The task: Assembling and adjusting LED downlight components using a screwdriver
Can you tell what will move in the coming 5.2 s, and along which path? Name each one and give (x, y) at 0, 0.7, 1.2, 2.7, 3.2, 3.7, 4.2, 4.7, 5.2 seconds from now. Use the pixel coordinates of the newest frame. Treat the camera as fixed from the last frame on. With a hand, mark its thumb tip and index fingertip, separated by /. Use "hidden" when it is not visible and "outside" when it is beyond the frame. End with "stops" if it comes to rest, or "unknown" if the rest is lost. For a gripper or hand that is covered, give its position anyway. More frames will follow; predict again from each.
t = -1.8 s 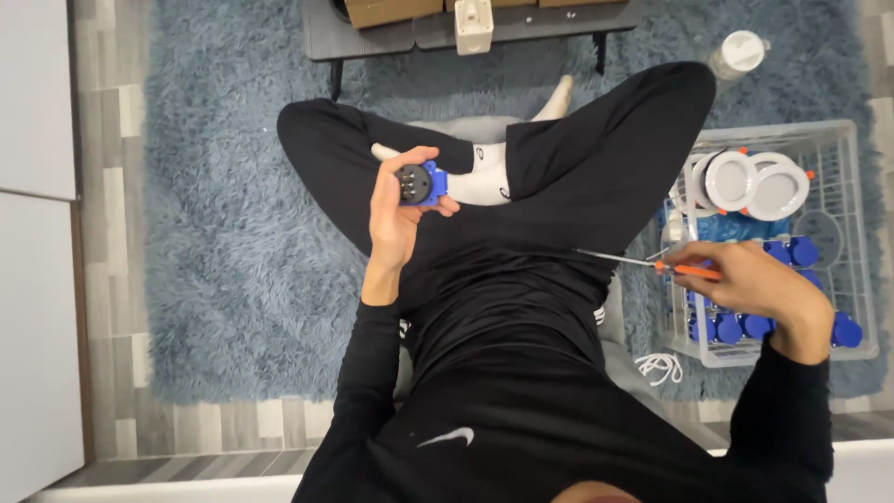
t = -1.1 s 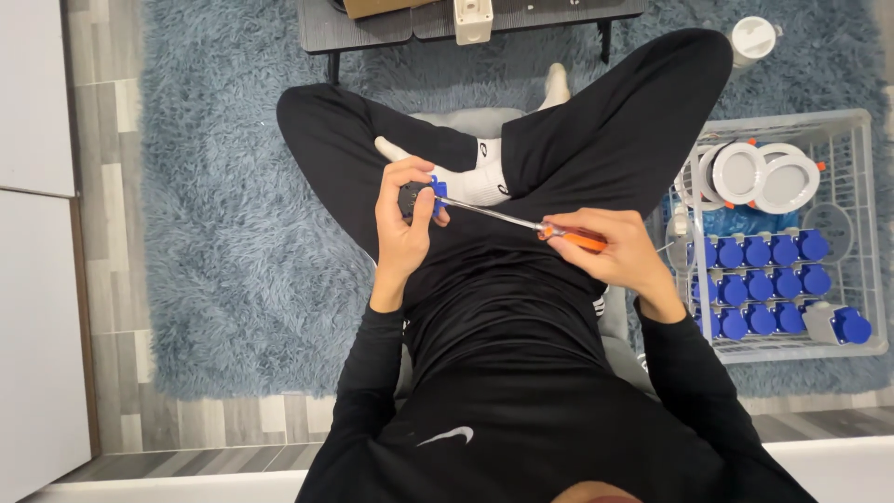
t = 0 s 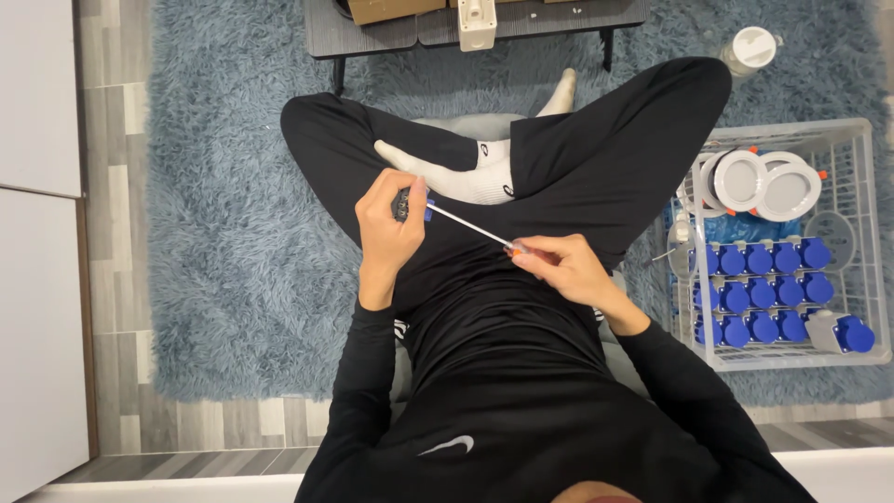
blue and black socket insert: (411, 205) (393, 190) (405, 194) (419, 187) (410, 189) (418, 194) (471, 217) (471, 231) (476, 236)
left hand: (421, 178)/(423, 189) (395, 164)/(400, 177) (424, 171)/(416, 183) (426, 162)/(430, 178) (421, 166)/(419, 175) (445, 204)/(430, 172) (460, 189)/(487, 195) (448, 192)/(482, 207) (457, 205)/(487, 229)
right hand: (518, 257)/(511, 247) (504, 252)/(501, 234) (509, 253)/(508, 234) (522, 255)/(517, 235) (512, 251)/(508, 246) (509, 249)/(512, 240) (468, 242)/(470, 192) (466, 257)/(468, 210) (486, 257)/(482, 218)

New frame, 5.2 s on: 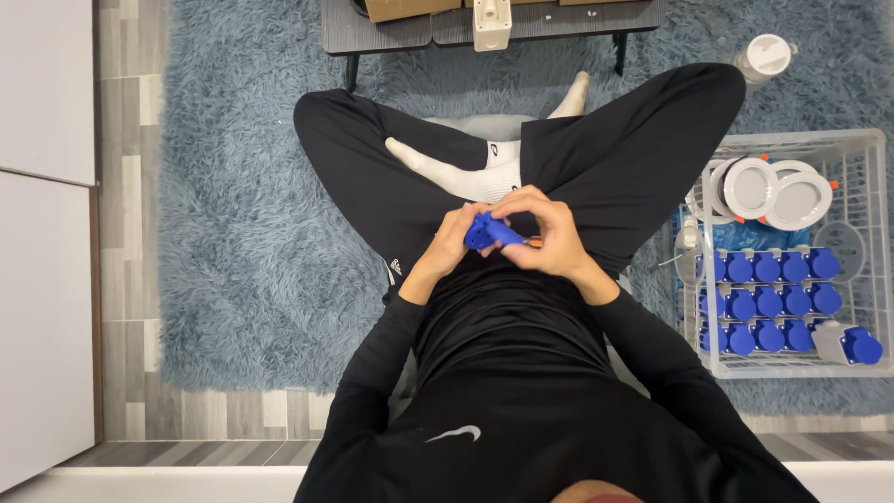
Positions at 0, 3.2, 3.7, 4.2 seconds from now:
small gray folding table: (489, 24) (496, 78) (513, 100) (530, 93)
left hand: (471, 201)/(500, 226) (331, 92)/(324, 87) (376, 122)/(359, 99) (508, 131)/(501, 82)
right hand: (498, 253)/(496, 214) (665, 80)/(662, 69) unknown

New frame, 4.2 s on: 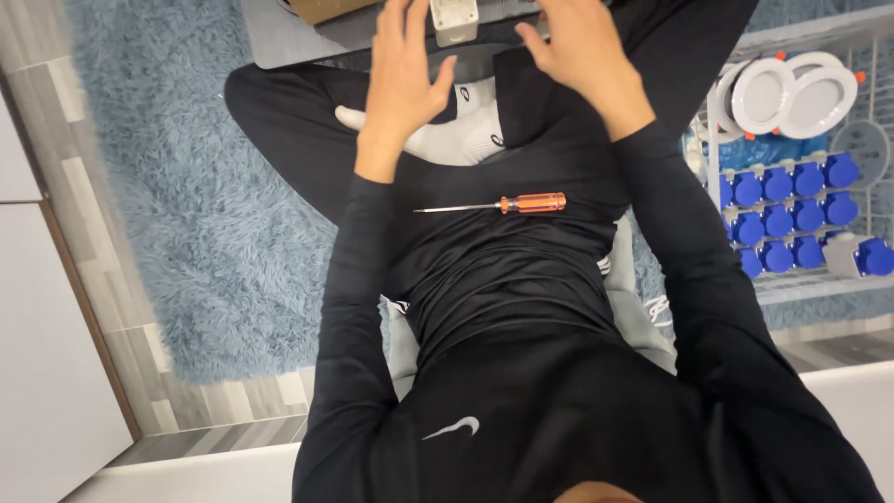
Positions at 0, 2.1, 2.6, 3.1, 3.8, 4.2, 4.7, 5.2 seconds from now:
white plastic housing box: (454, 18) (468, 27) (470, 25) (468, 29) (464, 31) (465, 35) stops
left hand: (450, 57)/outside (500, 37)/outside (502, 34)/outside (500, 34)/outside (488, 34)/outside stops

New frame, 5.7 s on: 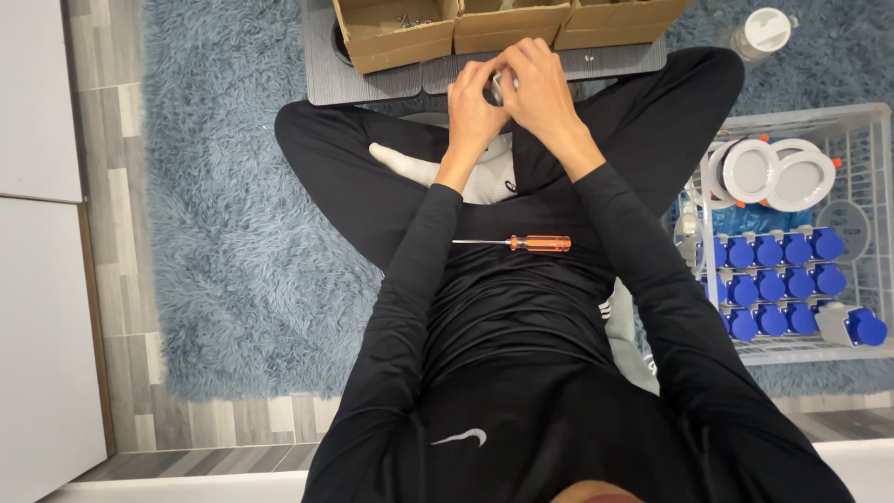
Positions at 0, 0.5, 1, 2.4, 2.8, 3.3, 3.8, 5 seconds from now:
left hand: (508, 95)/(506, 65) (512, 94)/(507, 61) (510, 94)/(505, 63) (507, 94)/(507, 61) (521, 95)/(499, 67) (508, 100)/(505, 59) (511, 96)/(489, 58) (516, 98)/(497, 62)
right hand: (508, 69)/(500, 71) (511, 67)/(503, 66) (509, 65)/(499, 67) (510, 67)/(500, 67) (547, 41)/(540, 33) (541, 51)/(546, 58) (503, 59)/(509, 68) (509, 55)/(498, 57)

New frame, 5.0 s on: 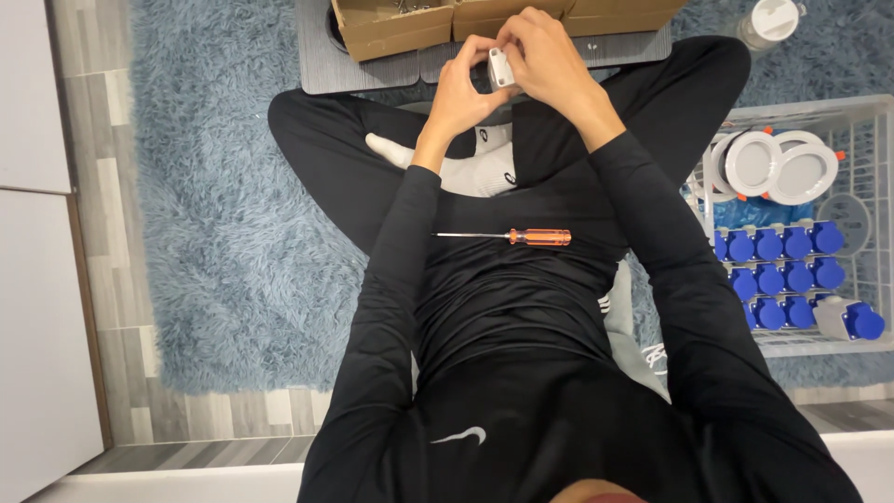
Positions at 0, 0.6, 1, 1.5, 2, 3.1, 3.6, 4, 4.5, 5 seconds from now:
white plastic housing box: (501, 67) (511, 66) (509, 66) (510, 66) (509, 64) (507, 64) (509, 64) (484, 77) (491, 104) (499, 84)
left hand: (520, 89)/(502, 52) (516, 90)/(500, 55) (518, 90)/(500, 53) (518, 90)/(498, 51) (515, 90)/(498, 55) (516, 89)/(498, 59) (513, 89)/(499, 58) (492, 88)/(474, 41) (494, 127)/(477, 87) (492, 95)/(482, 52)
right hand: (513, 45)/(502, 47) (534, 56)/(528, 59) (528, 70)/(523, 74) (531, 72)/(523, 75) (537, 72)/(524, 70) (530, 72)/(520, 72) (534, 71)/(523, 69) (533, 60)/(527, 56) (528, 64)/(507, 68) (505, 110)/(504, 57)

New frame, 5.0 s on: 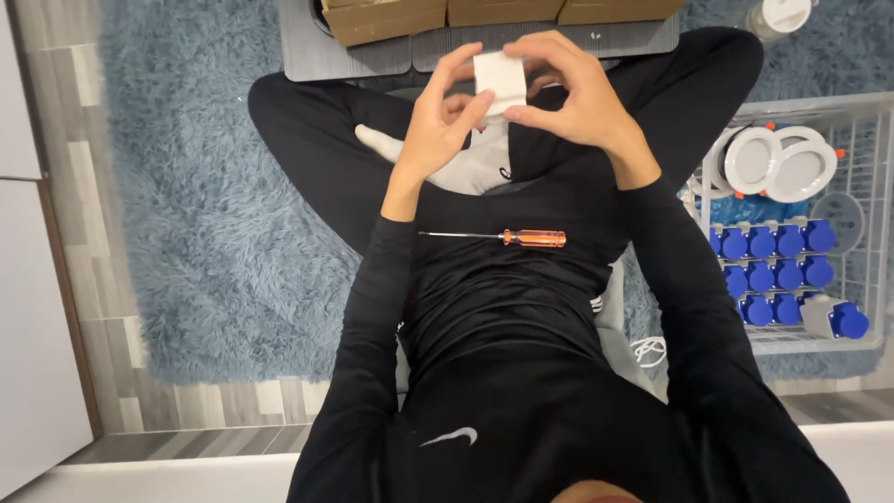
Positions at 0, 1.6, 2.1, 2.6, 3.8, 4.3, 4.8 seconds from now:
left hand: (491, 96)/(481, 48) (531, 123)/(537, 99) (514, 67)/(522, 54) (417, 218)/(432, 270) outside (503, 150)/(587, 107) (560, 153)/(610, 128)

